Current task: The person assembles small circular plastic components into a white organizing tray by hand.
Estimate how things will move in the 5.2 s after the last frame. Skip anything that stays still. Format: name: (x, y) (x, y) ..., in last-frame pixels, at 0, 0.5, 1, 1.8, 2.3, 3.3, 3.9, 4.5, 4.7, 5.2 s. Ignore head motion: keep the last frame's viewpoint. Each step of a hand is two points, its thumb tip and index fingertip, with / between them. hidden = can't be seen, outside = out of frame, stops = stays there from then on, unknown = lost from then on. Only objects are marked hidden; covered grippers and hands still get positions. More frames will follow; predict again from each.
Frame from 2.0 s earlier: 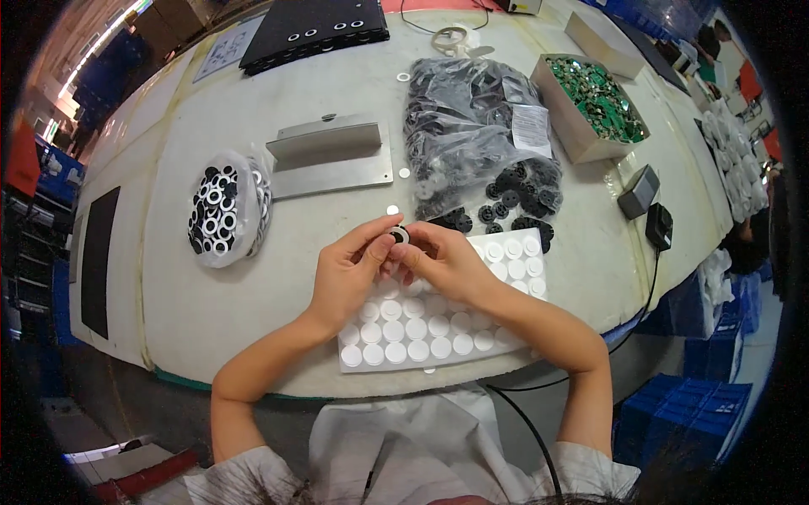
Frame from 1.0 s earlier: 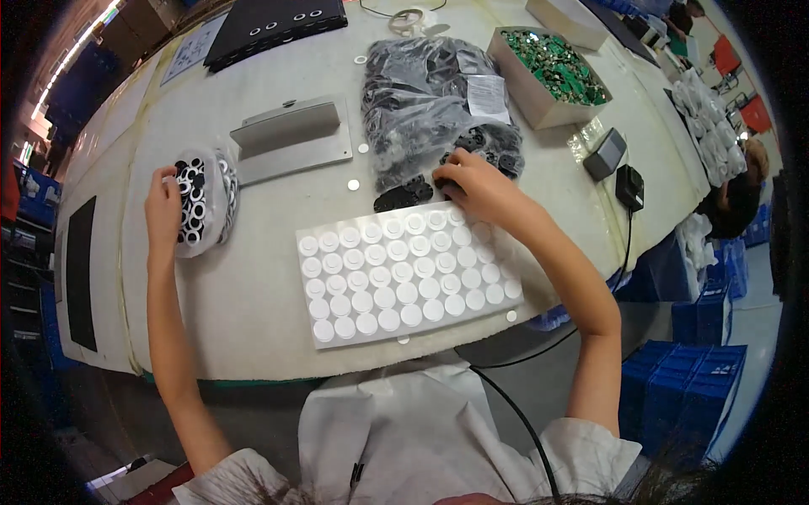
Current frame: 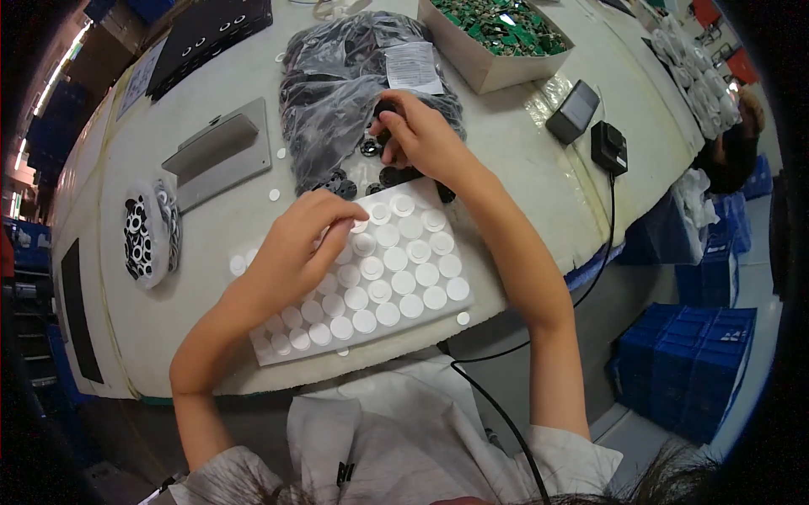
black round plastic cap: (386, 110) (360, 129) (337, 176) (336, 171) (138, 202) hidden hidden hidden hidden hidden
white adhesive ring: hidden hidden (328, 178) (336, 171) (138, 202) hidden hidden hidden hidden hidden
black round plastic cap: hidden hidden hidden hidden (395, 150) (380, 120) (361, 144) (341, 171) (343, 187) (356, 192)
white adhesive ring: hidden hidden hidden hidden hidden hidden (340, 175) (341, 173) (343, 189) (357, 193)
left hand: (344, 231)/(358, 219) (378, 240)/(389, 228) (318, 169)/(319, 163) (330, 184)/(343, 161) (127, 204)/(131, 194) (388, 260)/(393, 249) (337, 177)/(344, 176) (335, 187)/(339, 154) (331, 189)/(340, 170) (341, 186)/(349, 166)
right hand: (383, 120)/(379, 106) (366, 131)/(366, 150) (343, 181)/(350, 200) (345, 179)/(350, 187) (389, 148)/(391, 136) (377, 126)/(374, 111) (340, 183)/(350, 175) (350, 178)/(341, 175) (355, 178)/(352, 182) (358, 177)/(364, 197)

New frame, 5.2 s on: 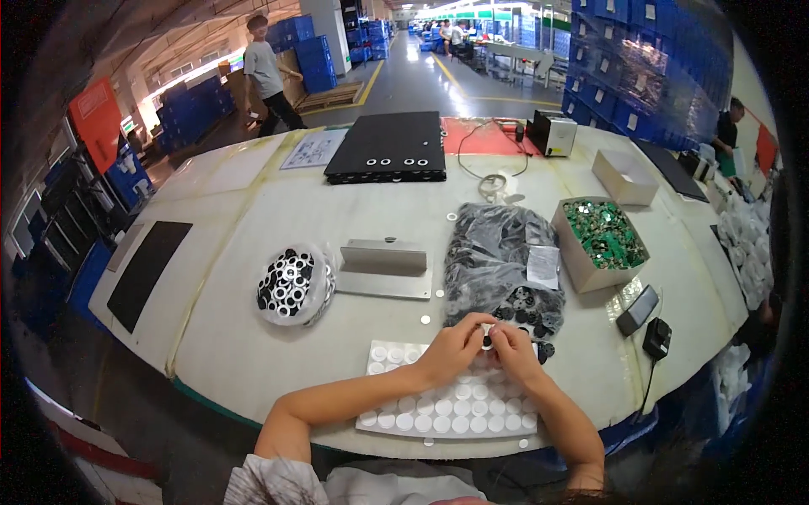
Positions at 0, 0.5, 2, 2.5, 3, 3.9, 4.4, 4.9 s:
black round plastic cap: (487, 338) (472, 332) hidden hidden hidden hidden hidden hidden
white adhesive ring: (487, 340) (472, 332) hidden hidden hidden hidden hidden hidden
black round plastic cap: hidden hidden (524, 285) (508, 295) (490, 306) (490, 306) (448, 287) hidden
white adhesive ring: hidden hidden hidden hidden (482, 310) (490, 306) (448, 287) hidden
left hand: (482, 331)/(490, 320) (472, 324)/(476, 315) (410, 329)/(418, 325) (503, 376)/(505, 371) (479, 305)/(481, 306) (487, 308)/(494, 297) (438, 275)/(441, 264) (284, 251)/(283, 249)
right hand: (491, 330)/(486, 344) (479, 329)/(469, 338) (528, 287)/(519, 297) (518, 288)/(507, 308) (496, 307)/(492, 320) (498, 309)/(490, 313) (500, 310)/(493, 301) (507, 304)/(496, 298)

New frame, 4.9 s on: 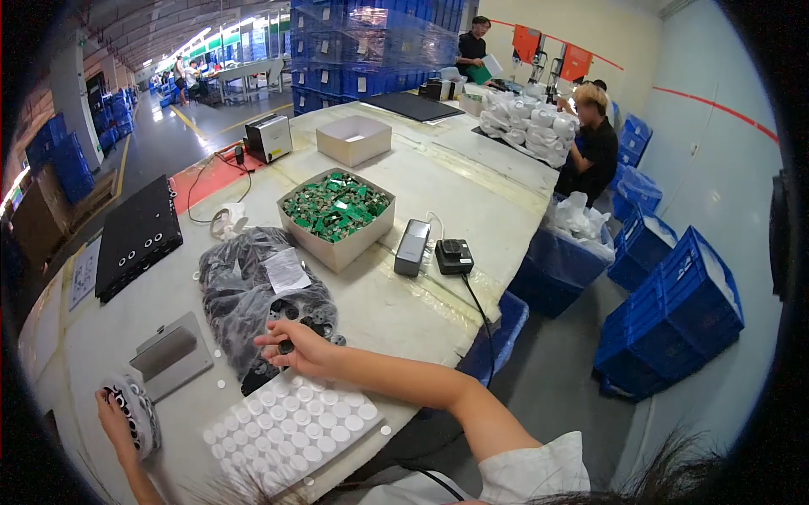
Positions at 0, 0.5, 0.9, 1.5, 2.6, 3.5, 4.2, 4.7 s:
black round plastic cap: (286, 346) (277, 296) (251, 336) hidden (255, 328) hidden (245, 359) (257, 375)
white adhesive ring: hidden hidden hidden hidden hidden (238, 366) (245, 359) (256, 376)
left hand: (108, 396)/(107, 394) (282, 346)/(278, 334) (242, 335)/(243, 336) (275, 410)/(270, 391) (355, 401)/(355, 392) (239, 359)/(244, 359) (245, 366)/(244, 348) (244, 369)/(245, 359)
right hand: (273, 328)/(266, 326) (282, 287)/(264, 304) (254, 338)/(257, 351) (261, 327)/(266, 345) (258, 327)/(268, 348) (250, 372)/(255, 380) (253, 364)/(252, 369) (256, 369)/(263, 376)

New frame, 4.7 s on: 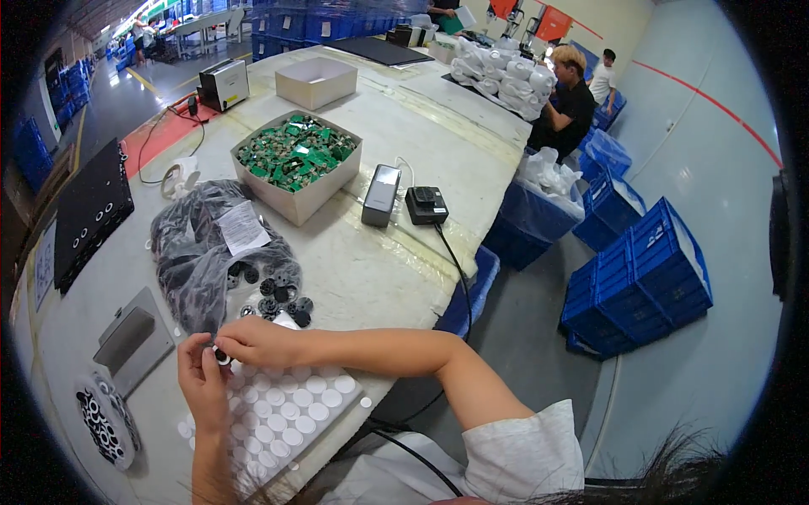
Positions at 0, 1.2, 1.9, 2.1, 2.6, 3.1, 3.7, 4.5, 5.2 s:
black round plastic cap: hidden (237, 293) (222, 306) (219, 305) (229, 344) (222, 338) (120, 395) hidden hidden
white adhesive ring: hidden hidden hidden (293, 364) (223, 348) (223, 340) (120, 395) hidden hidden
left hand: (207, 349)/(206, 336) (300, 405)/(305, 388) (342, 387)/(344, 376) (283, 364)/(282, 357) (211, 345)/(212, 337) (222, 349)/(221, 327) (110, 401)/(100, 385) (282, 405)/(286, 390) (306, 380)/(305, 374)
right hand: (219, 348)/(228, 353) (235, 295)/(226, 282) (223, 312)/(237, 309) (226, 310)/(239, 320) (232, 347)/(242, 358) (232, 341)/(234, 343) (241, 325)/(235, 315) (208, 345)/(216, 331) (210, 341)/(217, 331)

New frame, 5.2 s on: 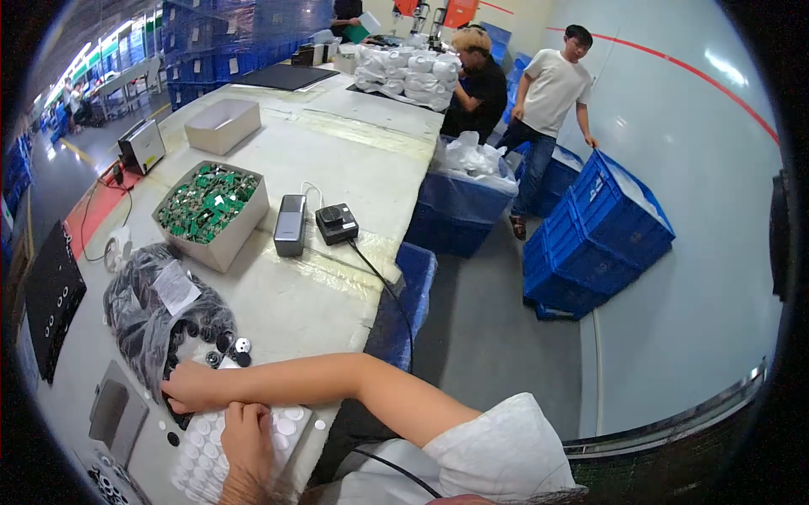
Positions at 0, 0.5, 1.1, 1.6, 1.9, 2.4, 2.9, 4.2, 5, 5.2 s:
black round plastic cap: hidden (164, 347) (168, 383) (173, 413) (174, 418) (173, 422) (183, 422) hidden hidden hidden
white adhesive ring: hidden hidden hidden (166, 427) (171, 426) (177, 424) (183, 422) hidden hidden hidden
black round plastic cap: hidden hidden hidden hidden hidden hidden hidden (188, 379) (189, 394) (175, 399)
white adhesive ring: hidden hidden hidden hidden hidden hidden hidden hidden (279, 428) (170, 423)
left hand: (264, 417)/(261, 413) (138, 421)/(139, 418) (171, 418)/(175, 412) (163, 418)/(168, 415) (167, 419)/(169, 417) (165, 420)/(168, 408) (177, 428)/(176, 410) (265, 463)/(261, 444) (273, 430)/(272, 421) (166, 423)/(164, 415)
right hand: (177, 401)/(180, 391) (169, 343)/(178, 358) (179, 423)/(189, 428) (175, 395)/(182, 411) (173, 418)/(191, 430) (177, 426)/(190, 435) (182, 415)/(198, 424) (169, 365)/(174, 381) (172, 382)/(171, 387) (169, 389)/(173, 402)

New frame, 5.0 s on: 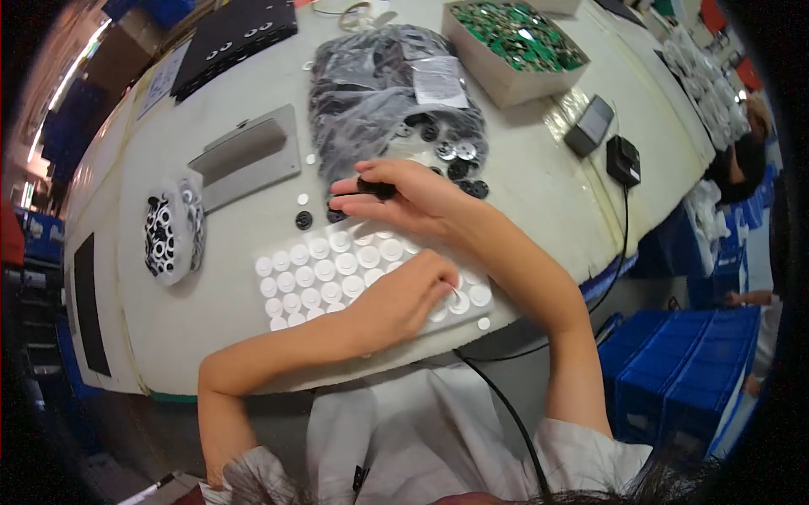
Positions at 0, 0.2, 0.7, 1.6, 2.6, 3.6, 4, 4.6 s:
black round plastic cap: (375, 188) (355, 183) (348, 202) (346, 208) hidden hidden hidden hidden
white adhesive ring: (454, 298) (333, 205) (340, 204) (346, 209) hidden hidden hidden hidden
black round plastic cap: hidden hidden hidden hidden (354, 156) (341, 183) (344, 201) (337, 190)
white adhesive ring: hidden hidden hidden hidden hidden (320, 198) (335, 202) (337, 190)
left hand: (445, 296)/(454, 286) (327, 202)/(332, 192) (333, 201)/(346, 197) (332, 204)/(344, 187) (207, 221)/(205, 212) (308, 191)/(314, 184) (331, 198)/(348, 192) (333, 199)/(345, 174)
right hand: (369, 164)/(356, 167) (361, 169)/(348, 184) (343, 207)/(349, 222) (352, 196)/(356, 212) (362, 150)/(371, 196) (352, 180)/(368, 208) (347, 197)/(351, 218) (346, 202)/(340, 208)

